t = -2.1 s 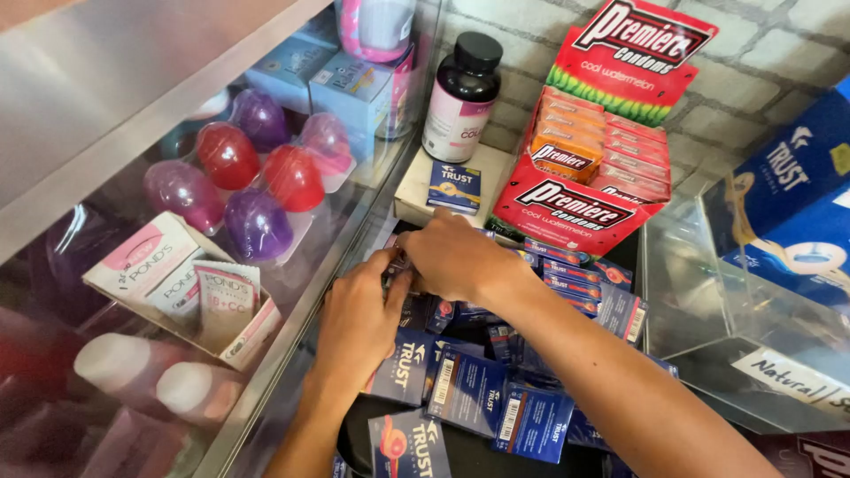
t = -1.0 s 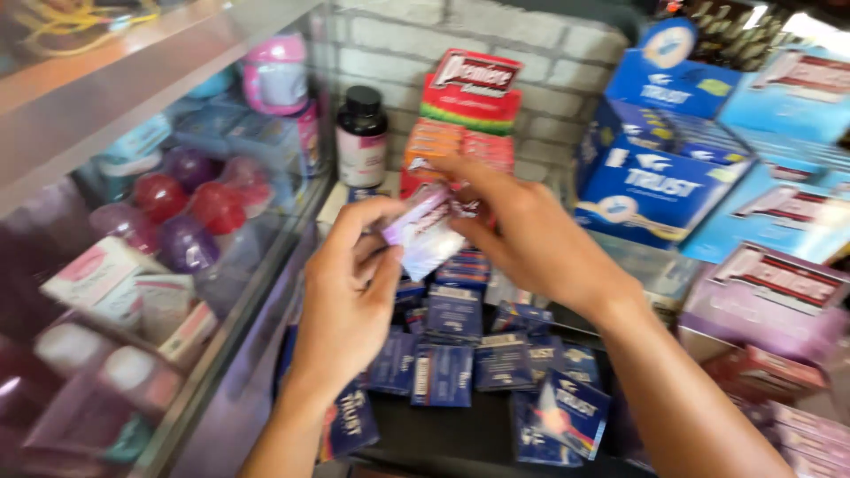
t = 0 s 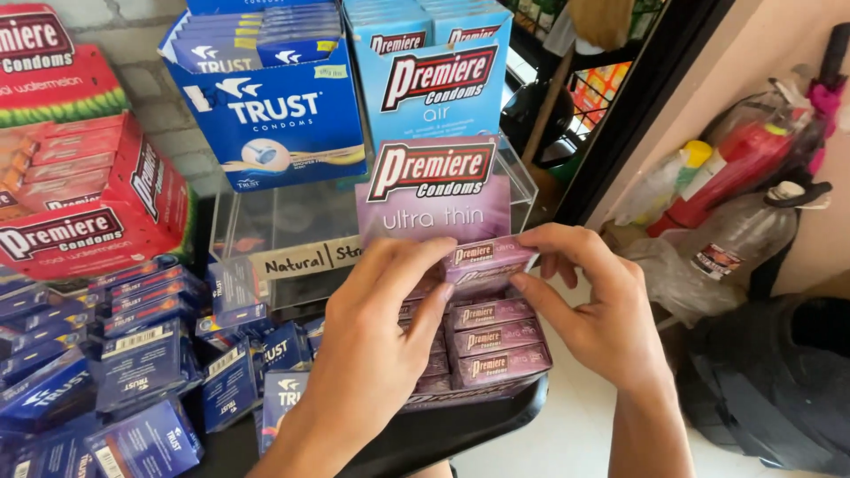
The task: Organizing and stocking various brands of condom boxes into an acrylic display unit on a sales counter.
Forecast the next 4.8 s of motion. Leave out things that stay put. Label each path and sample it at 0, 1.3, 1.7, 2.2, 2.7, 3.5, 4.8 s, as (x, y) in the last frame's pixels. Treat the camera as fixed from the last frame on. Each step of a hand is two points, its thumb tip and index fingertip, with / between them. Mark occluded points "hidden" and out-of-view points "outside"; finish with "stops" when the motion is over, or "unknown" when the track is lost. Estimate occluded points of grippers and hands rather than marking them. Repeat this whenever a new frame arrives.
small red Premiere dotted condom pack: hidden (475, 262) (418, 270) (419, 355) (445, 347) (433, 358) (467, 370)
left hand: (448, 290)/(447, 246) (440, 279)/(432, 263) (388, 286)/(375, 257) (381, 381)/(370, 336) (414, 369)/(410, 298) (376, 398)/(389, 344) (491, 396)/(464, 306)
right hand: (517, 279)/(530, 237) (519, 252)/(507, 250) (458, 274)/(447, 242) (471, 354)/(472, 329) (505, 336)/(503, 313) (482, 365)/(448, 329) (518, 391)/(507, 288)

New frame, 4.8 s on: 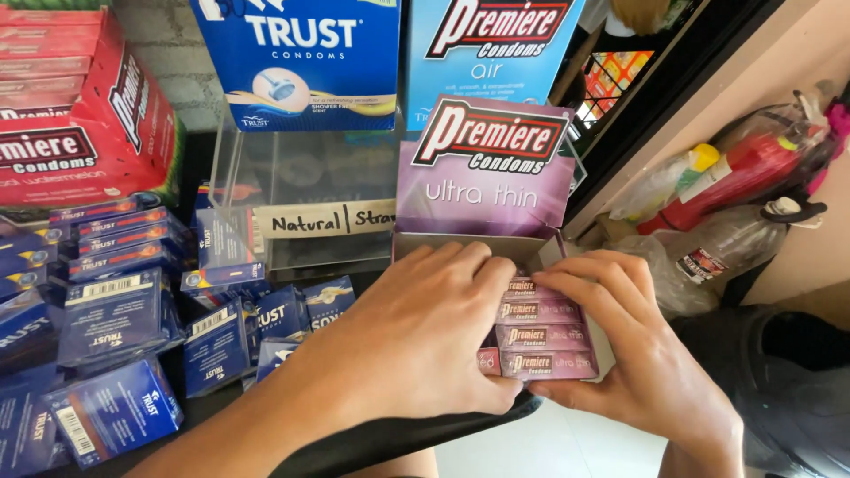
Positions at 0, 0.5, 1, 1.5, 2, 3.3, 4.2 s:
small red Premiere dotted condom pack: (489, 361) (493, 350) hidden hidden hidden hidden (463, 348)
small purple Premiere condom pack: hidden outside outside outside outside outside (524, 238)
left hand: (514, 393)/(492, 290) (505, 389)/(493, 239) outside outside outside outside (525, 260)/(496, 230)
right hand: (535, 388)/(543, 277) (524, 383)/(530, 259) outside outside outside outside (546, 260)/(553, 222)

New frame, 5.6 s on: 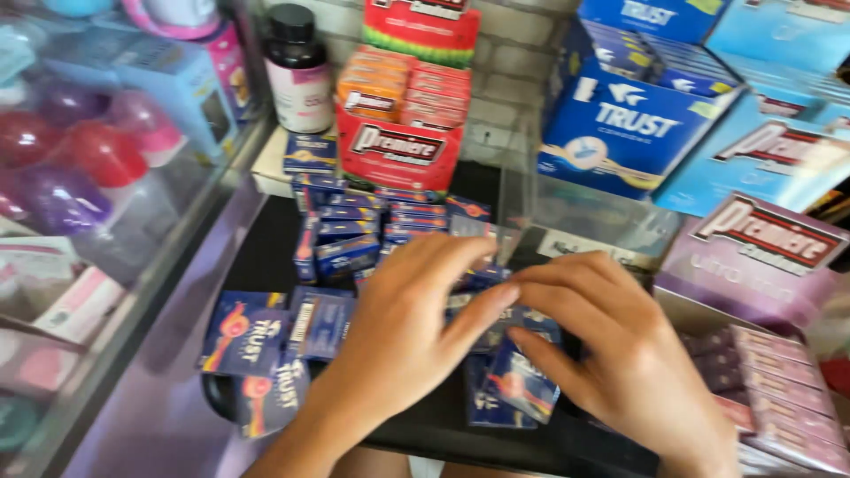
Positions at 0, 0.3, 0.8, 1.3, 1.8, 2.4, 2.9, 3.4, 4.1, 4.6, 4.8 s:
purple Premiere ultra thin display box: (750, 345) (750, 345) (750, 345) (750, 345) (750, 345) (750, 345) (750, 345) (731, 368) outside outside outside
small blue Trust condom pack with pink swirl: (247, 333) (247, 333) (267, 312) (273, 316) (263, 310) stops
left hand: (505, 292)/(488, 250) (222, 357)/(167, 304) (299, 324)/(247, 282) (308, 322)/(248, 261) (412, 289)/(399, 233) (488, 313)/(480, 244) (692, 449)/(645, 307) (699, 444)/(679, 317) outside outside outside
right hand: (516, 340)/(521, 294) (387, 308)/(378, 264) (349, 307)/(339, 256) (397, 319)/(387, 252) (470, 328)/(459, 268) (499, 326)/(491, 265) outside outside/(730, 448) outside outside outside

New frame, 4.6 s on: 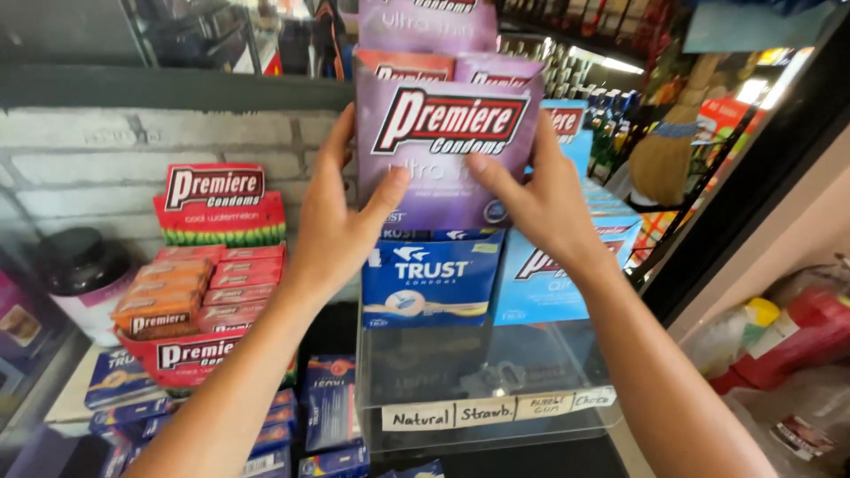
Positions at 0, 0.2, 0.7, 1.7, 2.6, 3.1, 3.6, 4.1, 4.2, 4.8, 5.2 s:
purple Premiere ultra thin display box: (441, 133) (443, 131) (443, 132) (438, 191) stops
left hand: (404, 178)/(350, 108) (407, 176)/(341, 106) (372, 177)/(297, 107) outside outside outside outside outside outside outside outside
right hand: (470, 165)/(507, 108) (461, 172)/(498, 119) (474, 171)/(537, 106) outside outside/(277, 454) outside/(345, 448) outside outside outside outside/(491, 468) outside/(479, 439)

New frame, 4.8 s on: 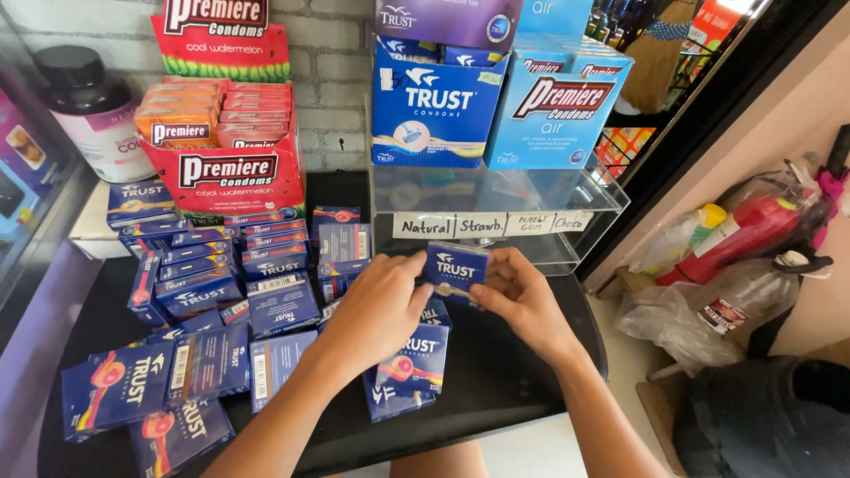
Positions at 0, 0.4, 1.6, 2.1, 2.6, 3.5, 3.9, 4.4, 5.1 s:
small blue Trust condom pack with gold stripe: (454, 272) (465, 267) (480, 251) (473, 256) (456, 249) (454, 242) (444, 233) hidden hidden
left hand: (427, 288)/(427, 269) (422, 281)/(430, 260) (436, 282)/(415, 287) (434, 256)/(418, 263) (371, 223)/(369, 224) (433, 270)/(432, 249) (433, 271)/(432, 260) (426, 257)/(423, 249) (412, 234)/(406, 207)
right hand: (479, 286)/(479, 260) (476, 276)/(470, 246) (489, 254)/(494, 222) (461, 268)/(484, 253) (442, 262)/(455, 210) (454, 257)/(473, 203) (446, 232)/(449, 200) (404, 168)/(407, 141) (428, 222)/(430, 188)

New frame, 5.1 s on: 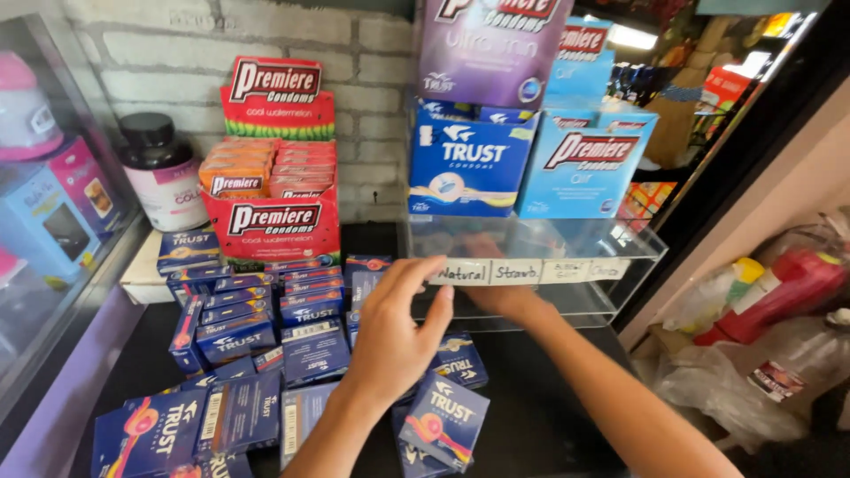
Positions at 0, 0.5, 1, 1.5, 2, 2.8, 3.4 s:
purple Premiere ultra thin display box: (489, 50) (489, 50) (496, 11) outside (226, 71) (258, 67) (258, 67)
blue Trust condoms display box: (467, 157) (467, 157) (467, 157) (467, 157) (467, 157) (456, 155) outside
left hand: (448, 288)/(443, 261) (477, 112)/(410, 64) (445, 57)/(414, 39) (183, 55)/(180, 32) (194, 136)/(182, 113) (442, 137)/(415, 87) outside
right hand: (457, 275)/(458, 241) (583, 171)/(585, 139) (514, 72)/(536, 46) (294, 68)/(326, 39) (288, 145)/(315, 107) (519, 166)/(522, 114) (484, 49)/outside

